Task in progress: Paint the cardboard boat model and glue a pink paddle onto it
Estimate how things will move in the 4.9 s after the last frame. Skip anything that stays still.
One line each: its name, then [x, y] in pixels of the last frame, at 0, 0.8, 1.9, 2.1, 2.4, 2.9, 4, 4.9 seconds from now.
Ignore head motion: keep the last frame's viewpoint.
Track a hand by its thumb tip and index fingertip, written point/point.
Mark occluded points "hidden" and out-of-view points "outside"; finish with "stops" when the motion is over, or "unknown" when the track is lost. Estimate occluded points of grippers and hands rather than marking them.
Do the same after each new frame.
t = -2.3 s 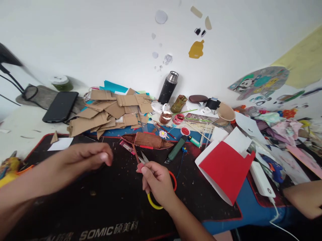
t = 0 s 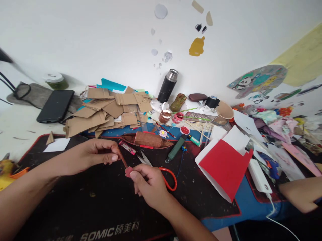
pink paddle with brown handle: [125, 164] [136, 161] [121, 150] [122, 147] stops
right hand: [130, 171]/[127, 179] [139, 167]/[137, 176] [140, 165]/[136, 170] [146, 162]/[140, 168] [143, 164]/[138, 169] [142, 165]/[138, 170] stops

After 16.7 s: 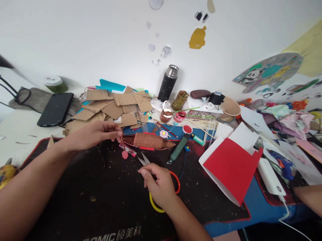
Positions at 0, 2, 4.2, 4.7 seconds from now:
pink paddle with brown handle: [124, 147] [59, 142] hidden [79, 144]
yellow hot glue gun: [6, 174] [6, 174] [115, 150] [119, 149]
left hand: [124, 134]/[121, 139] [41, 121]/[54, 129] unknown
right hand: [141, 170]/[138, 175] outside/[21, 172] [122, 154]/[122, 163] [126, 154]/[117, 168]

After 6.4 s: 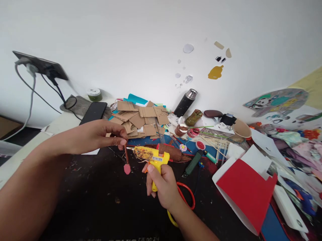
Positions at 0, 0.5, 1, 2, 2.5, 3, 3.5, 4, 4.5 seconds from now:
right hand: [148, 162]/[140, 173] [147, 162]/[142, 176] [147, 163]/[144, 177] [147, 162]/[145, 177] [147, 163]/[145, 180] [147, 163]/[145, 180] [147, 164]/[145, 180] [147, 164]/[145, 180] [149, 162]/[145, 177]

